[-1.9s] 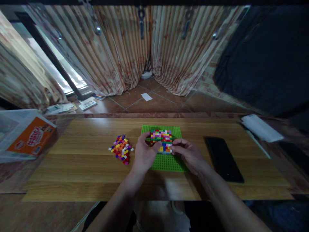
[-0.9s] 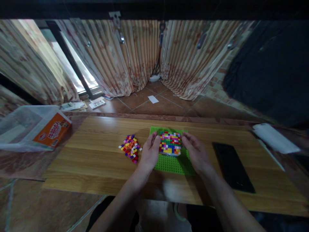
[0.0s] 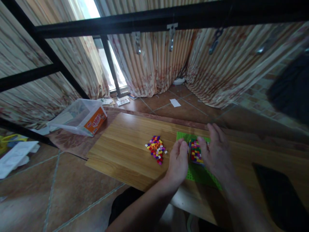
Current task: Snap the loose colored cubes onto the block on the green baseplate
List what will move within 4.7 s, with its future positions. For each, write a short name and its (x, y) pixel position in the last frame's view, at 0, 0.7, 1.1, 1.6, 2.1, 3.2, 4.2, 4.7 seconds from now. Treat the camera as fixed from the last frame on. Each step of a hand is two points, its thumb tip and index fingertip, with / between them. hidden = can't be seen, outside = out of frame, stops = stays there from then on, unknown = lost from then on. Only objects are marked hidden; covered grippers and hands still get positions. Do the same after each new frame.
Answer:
red cube: hidden hidden hidden hidden hidden hidden (162, 145) (218, 154)
left hand: (184, 142)/(187, 140) (139, 128)/(140, 128) (141, 129)/(142, 129) (143, 129)/(143, 129) (144, 129)/(144, 129) (148, 133)/(149, 133) (164, 142)/(165, 145) (179, 150)/(179, 146)
right hand: (201, 137)/(207, 124) (187, 139)/(192, 132) (187, 139)/(191, 133) (187, 140)/(191, 134) (187, 139)/(191, 134) (154, 157)/(154, 154) (164, 148)/(161, 147) (222, 158)/(215, 154)

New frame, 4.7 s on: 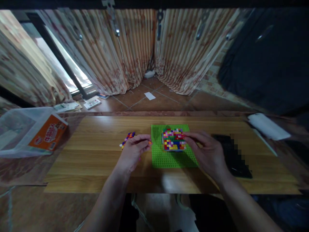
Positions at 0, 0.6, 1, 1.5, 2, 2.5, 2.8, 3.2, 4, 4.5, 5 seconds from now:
red cube: (183, 136) (166, 143) hidden hidden hidden hidden hidden hidden hidden hidden hidden
orange cube: (150, 142) (159, 144) (166, 145) (166, 143) (160, 141) (164, 138) (167, 140) (175, 143) (171, 144) hidden hidden
left hand: (151, 142)/(151, 138) (163, 145)/(163, 150) (167, 144)/(165, 151) (168, 144)/(166, 149) (161, 136)/(159, 136) (164, 139)/(164, 135) (168, 142)/(166, 142) (160, 141)/(159, 144) (164, 145)/(164, 149) stops
right hand: (186, 139)/(181, 137) (169, 146)/(167, 145) (169, 145)/(168, 145) (168, 145)/(167, 146) (168, 143)/(166, 138) (166, 141)/(164, 140) (168, 143)/(165, 144) (177, 143)/(173, 143) (173, 145)/(168, 143) (173, 141)/(174, 135) (170, 141)/(172, 134)

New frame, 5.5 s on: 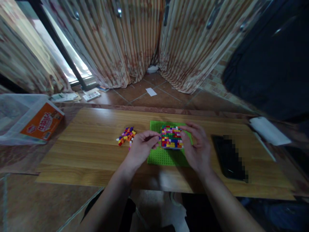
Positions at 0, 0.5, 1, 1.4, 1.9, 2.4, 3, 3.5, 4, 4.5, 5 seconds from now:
purple cube: (160, 137) (165, 140) hidden hidden hidden hidden hidden hidden hidden hidden hidden
left hand: (161, 138)/(161, 138) (168, 141)/(167, 136) (161, 140)/(162, 140) (162, 141)/(164, 141) (164, 140)/(164, 142) (164, 138)/(164, 141) (125, 125)/(126, 125) (120, 137)/(123, 141) (120, 151)/(120, 139) (126, 147)/(128, 145) (125, 152)/(128, 149)
right hand: (181, 134)/(177, 130) (170, 142)/(165, 139) (172, 144)/(171, 143) (170, 142)/(171, 140) (169, 143)/(172, 142) (182, 133)/(181, 133) (139, 156)/(135, 157) (132, 155)/(128, 147) (138, 144)/(136, 141) (140, 144)/(138, 141) (139, 147)/(136, 141)

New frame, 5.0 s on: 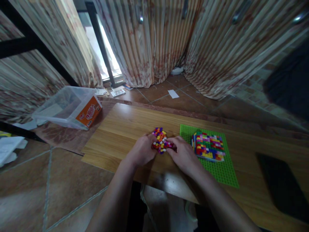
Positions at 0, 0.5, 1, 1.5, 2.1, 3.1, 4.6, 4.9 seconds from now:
left hand: (154, 150)/(157, 148) (157, 139)/(160, 140) (156, 139)/(159, 143) (162, 136)/(164, 137) (187, 147)/(190, 135) (208, 147)/(197, 139) (160, 125)/(161, 117) (162, 127)/(164, 119)
right hand: (169, 148)/(165, 141) (168, 147)/(165, 141) (168, 147)/(164, 141) (170, 144)/(165, 139) (196, 147)/(190, 147) (214, 151)/(214, 149) (176, 146)/(166, 138) (173, 138)/(167, 129)

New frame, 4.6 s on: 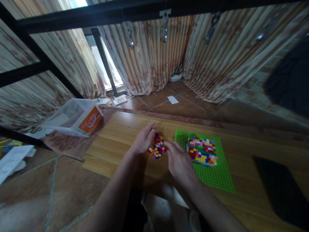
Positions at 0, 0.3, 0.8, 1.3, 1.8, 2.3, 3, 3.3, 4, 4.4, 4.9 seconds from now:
yellow cube: hidden hidden hidden (167, 136) (174, 140) (226, 152) (209, 157) hidden hidden hidden hidden
yellow cube: hidden hidden hidden hidden hidden (181, 145) (187, 148) (187, 148) hidden hidden (208, 159)
left hand: (155, 131)/(156, 123) (157, 133)/(159, 125) (159, 139)/(162, 130) (161, 135)/(165, 135) (174, 141)/(174, 140) (185, 144)/(184, 143) (190, 147)/(189, 146) (191, 148)/(189, 145) (202, 151)/(198, 145) (211, 159)/(206, 146) (210, 158)/(206, 148)
right hand: (170, 151)/(160, 144) (169, 143)/(163, 135) (164, 141)/(160, 141) (168, 139)/(165, 137) (177, 142)/(171, 140) (229, 154)/(223, 150) (210, 157)/(209, 155) (209, 157)/(211, 152) (216, 155)/(214, 149) (209, 160)/(199, 152) (212, 161)/(206, 157)

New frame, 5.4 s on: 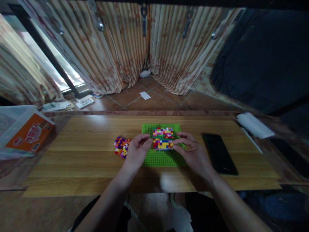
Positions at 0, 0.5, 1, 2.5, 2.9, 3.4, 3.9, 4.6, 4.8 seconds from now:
small handful of red, pink and white cubes: hidden hidden hidden hidden hidden (120, 143) (93, 145) (100, 146) (106, 147)
left hand: (154, 140)/(151, 138) (156, 142)/(154, 139) (150, 138)/(149, 136) (121, 157)/(124, 148) (117, 148)/(122, 143) (115, 135)/(123, 139) (93, 137)/(94, 136) (102, 137)/(102, 137) (109, 138)/(109, 138)
right hand: (173, 146)/(171, 145) (169, 144)/(173, 144) (176, 138)/(180, 138) (133, 148)/(131, 146) (134, 148)/(132, 148) (120, 146)/(118, 142) (124, 160)/(125, 151) (128, 151)/(126, 151) (130, 151)/(128, 149)

